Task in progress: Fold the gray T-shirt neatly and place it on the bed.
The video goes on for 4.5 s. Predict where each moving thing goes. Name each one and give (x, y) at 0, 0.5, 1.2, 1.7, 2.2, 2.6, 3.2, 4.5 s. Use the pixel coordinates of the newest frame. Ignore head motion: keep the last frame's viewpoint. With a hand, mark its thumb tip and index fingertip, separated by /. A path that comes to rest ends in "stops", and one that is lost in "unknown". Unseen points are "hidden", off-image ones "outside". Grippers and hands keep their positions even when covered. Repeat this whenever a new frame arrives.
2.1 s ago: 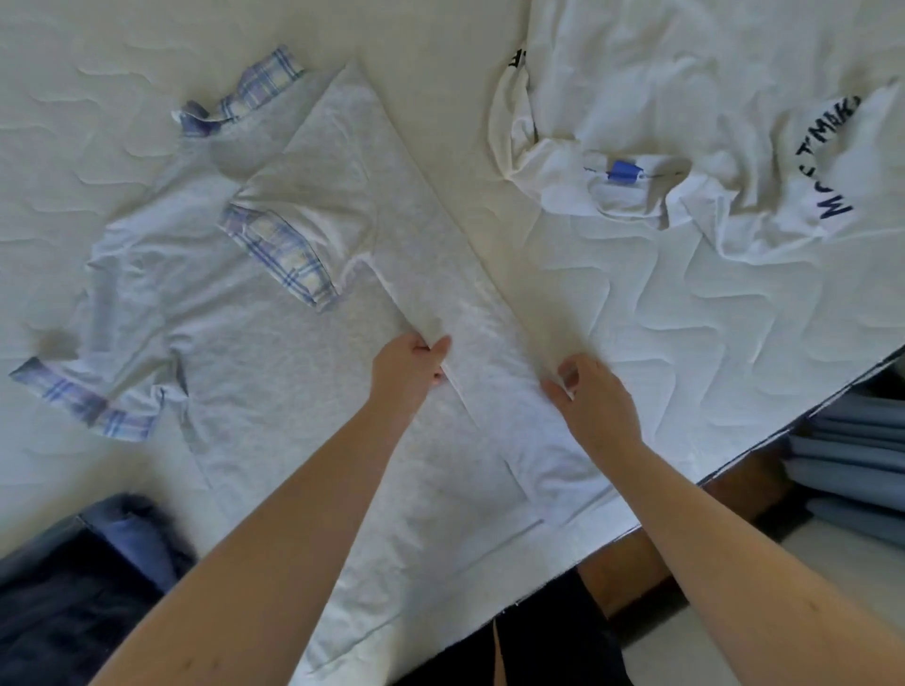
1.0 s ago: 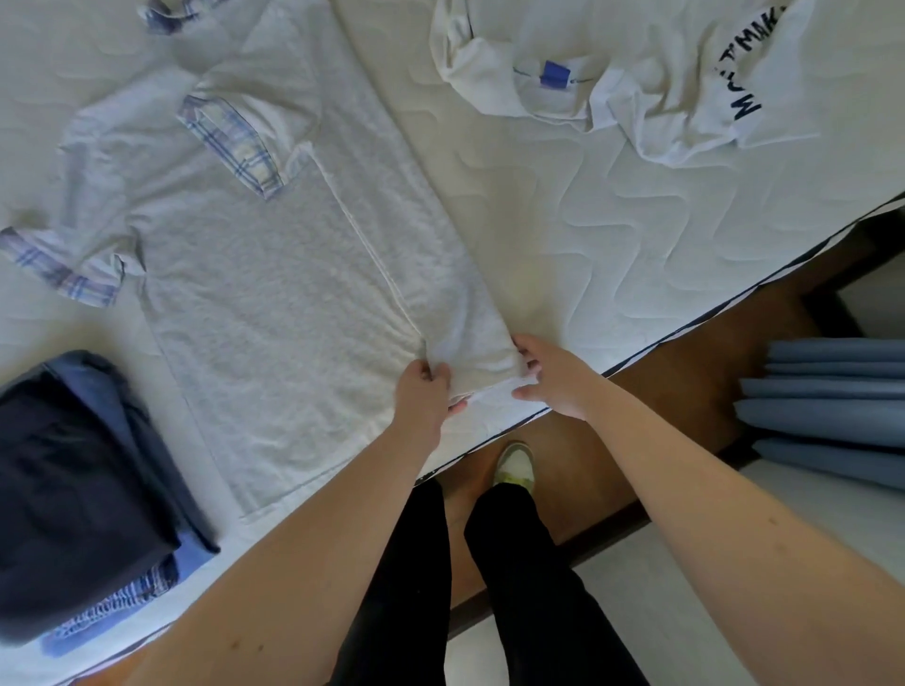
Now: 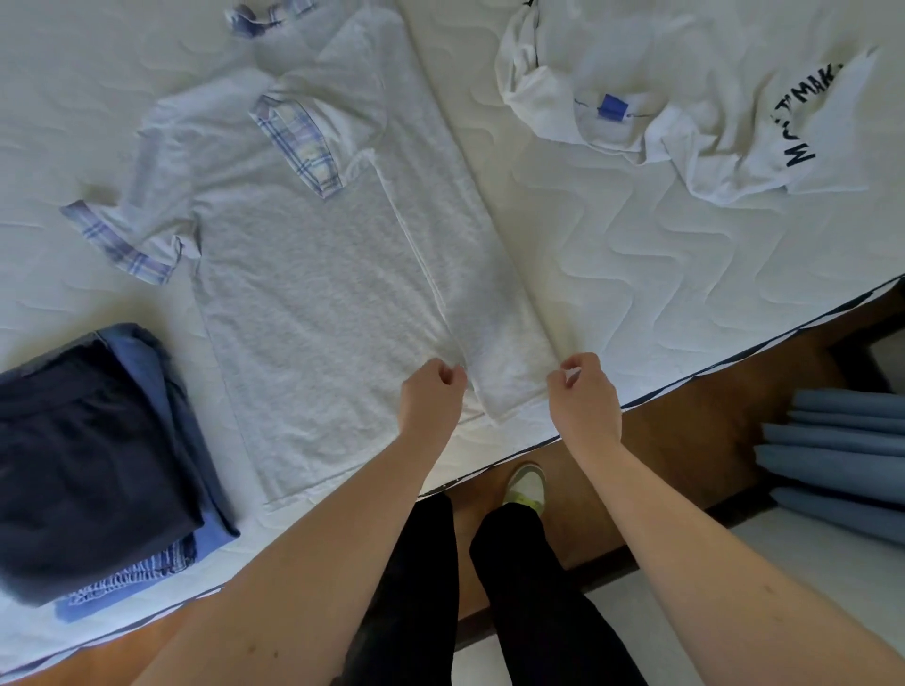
gray T-shirt with plaid collar: (346, 248) (330, 243) (319, 273) (263, 236) (309, 218) (322, 218) (325, 206) (337, 203)
left hand: (454, 367)/(452, 392) (287, 319)/(293, 323) (103, 230)/(73, 248) (105, 158)/(98, 150) (232, 129)/(251, 102) (138, 98)/(178, 67) (184, 80)/(184, 78) (196, 78)/(218, 84)
right hand: (557, 370)/(562, 363) (400, 297)/(409, 271) (232, 225)/(244, 191) (211, 167)/(224, 167) (236, 17)/(229, 75) (265, 129)/(264, 139) (273, 85)/(276, 92) (320, 121)/(335, 131)

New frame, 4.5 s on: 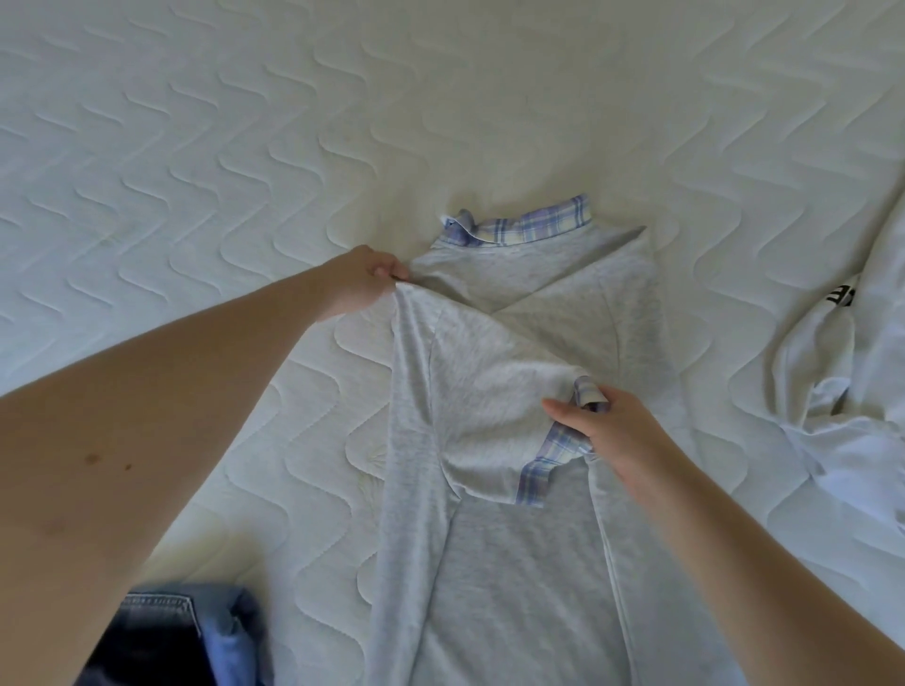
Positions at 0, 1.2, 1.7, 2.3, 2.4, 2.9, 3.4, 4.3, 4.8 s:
gray T-shirt with plaid collar: (526, 495) (540, 511) (559, 527) (554, 578) (552, 583) (559, 570) (562, 572) (567, 544) (567, 544)
left hand: (389, 278)/(410, 286) (412, 432)/(399, 436) outside outside outside outside outside outside outside/(497, 631)
right hand: (541, 403)/(549, 403) (587, 380)/(608, 377) (457, 578)/(455, 575) outside outside outside outside outside (583, 589)/(579, 575)

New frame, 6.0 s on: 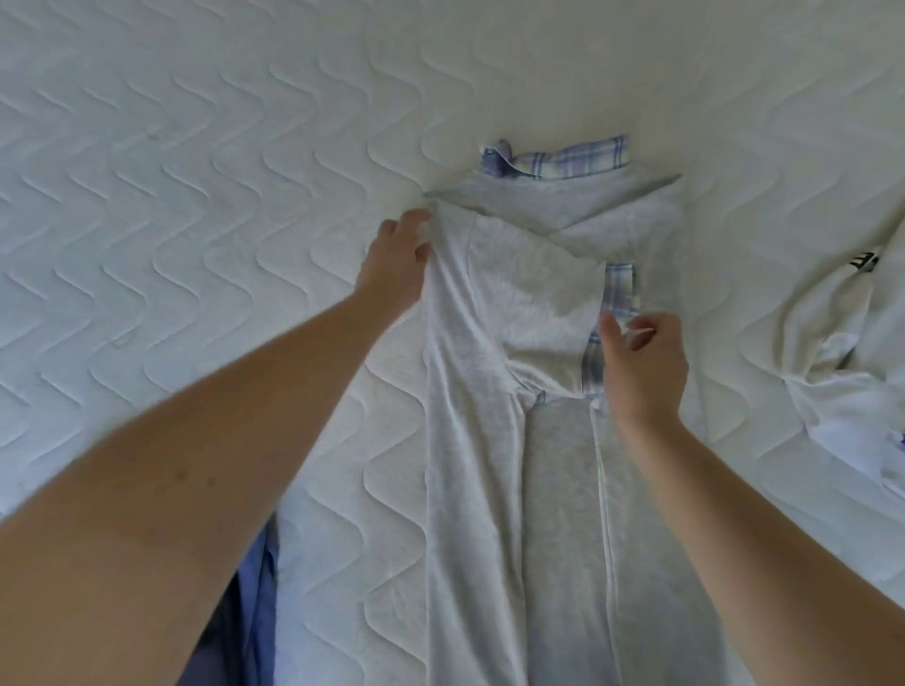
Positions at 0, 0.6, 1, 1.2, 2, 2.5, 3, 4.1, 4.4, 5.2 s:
gray T-shirt with plaid collar: (563, 431) (559, 417) (559, 415) (560, 417) (558, 426) (559, 438) (566, 441) (570, 490) (575, 522) outside
left hand: (421, 247)/(424, 217) (433, 202)/(402, 208) (446, 214)/(425, 199) (458, 201)/(435, 186) (512, 323)/(510, 278) (529, 485)/(510, 430) outside/(533, 643) outside outside outside
right hand: (607, 312)/(627, 327) (542, 271)/(559, 268) (553, 253)/(572, 244) (558, 267)/(583, 247) (546, 355)/(551, 311) (602, 525)/(616, 472) outside/(624, 626) outside outside outside

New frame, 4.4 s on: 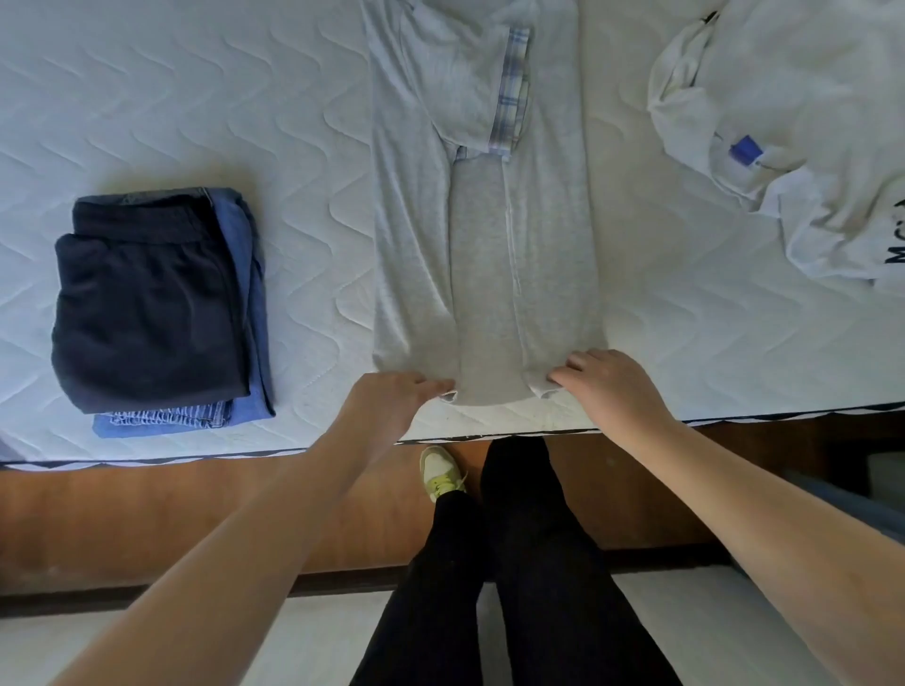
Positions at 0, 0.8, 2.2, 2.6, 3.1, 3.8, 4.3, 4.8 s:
gray T-shirt with plaid collar: (484, 184) (493, 311) (476, 212) (477, 219) (481, 54) (474, 29) (476, 127) (477, 124)
left hand: (395, 395)/(452, 373) (370, 500)/(459, 477) (413, 100)/(417, 98) (411, 132)/(403, 120) outside (378, 121)/(389, 117) (411, 244)/(422, 230) (454, 173)/(453, 172)
right hand: (592, 397)/(560, 384) (612, 485)/(633, 484) (534, 87)/(537, 83) (529, 136)/(539, 116) outside (571, 119)/(571, 114) (562, 227)/(548, 213) (548, 174)/(555, 183)

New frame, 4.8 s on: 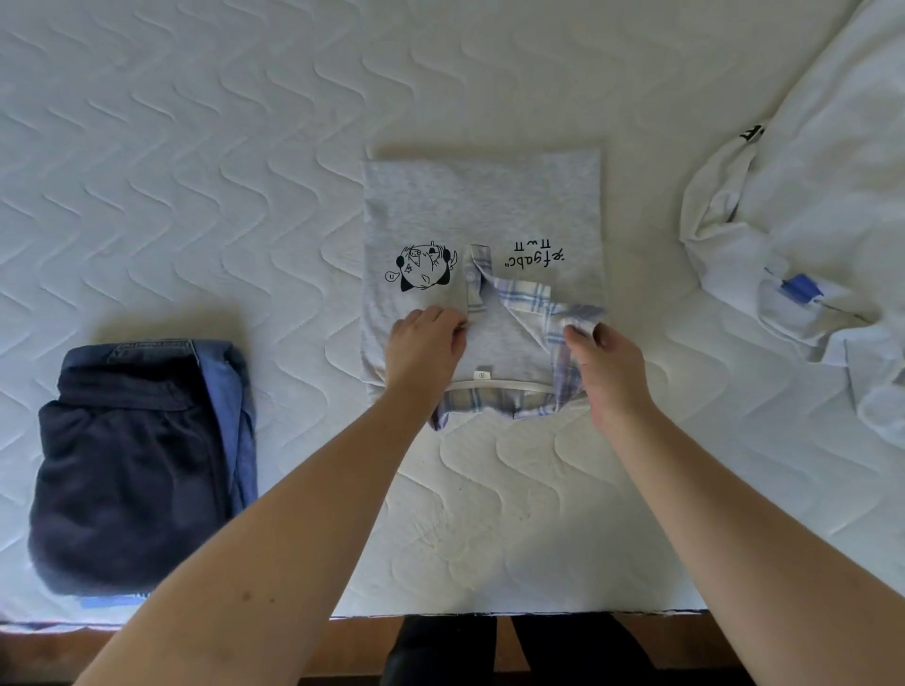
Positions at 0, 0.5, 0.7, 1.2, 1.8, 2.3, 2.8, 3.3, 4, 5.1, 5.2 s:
left hand: (459, 327)/(458, 321) (476, 325)/(482, 340) (471, 286)/(480, 309) (483, 278)/(477, 300) (449, 398)/(453, 349) (433, 379)/(451, 350) (449, 317)/(449, 334) (423, 379)/(421, 385) (442, 403)/(437, 403) (418, 405)/(409, 373) (424, 392)/(426, 347)
right hand: (566, 331)/(574, 346) (526, 372)/(516, 344) (523, 381)/(506, 360) (526, 402)/(517, 376) (536, 380)/(544, 393) (543, 364)/(549, 344) (472, 344)/(476, 316) (479, 334)/(483, 324) (538, 402)/(538, 419) (564, 409)/(579, 379) (566, 402)/(561, 354)

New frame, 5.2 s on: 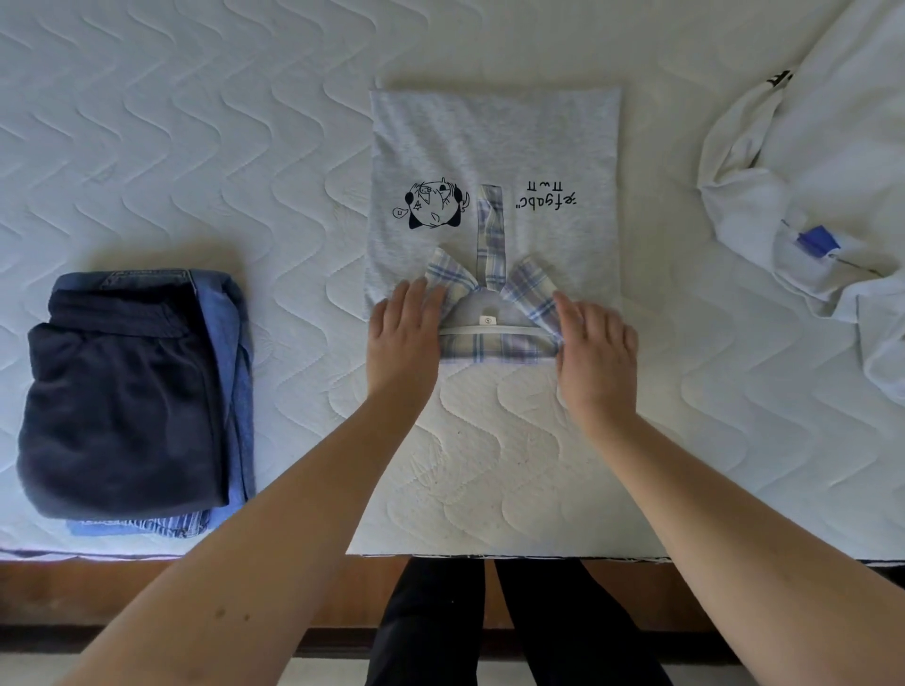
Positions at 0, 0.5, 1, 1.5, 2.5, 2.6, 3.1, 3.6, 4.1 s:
gray T-shirt with plaid collar: (493, 222) (494, 223) (493, 222) (494, 222) (556, 325) (576, 380) outside hidden outside
left hand: (427, 332)/(432, 285) (457, 324)/(455, 278) (374, 282)/(358, 283) (389, 294)/(380, 309) (374, 352)/(403, 350) (357, 370)/(395, 362) outside unknown
right hand: (572, 348)/(569, 298) (506, 333)/(519, 289) (594, 294)/(625, 297) (589, 299)/(593, 321) (734, 336)/(702, 352) (803, 355)/(749, 361) outside unknown

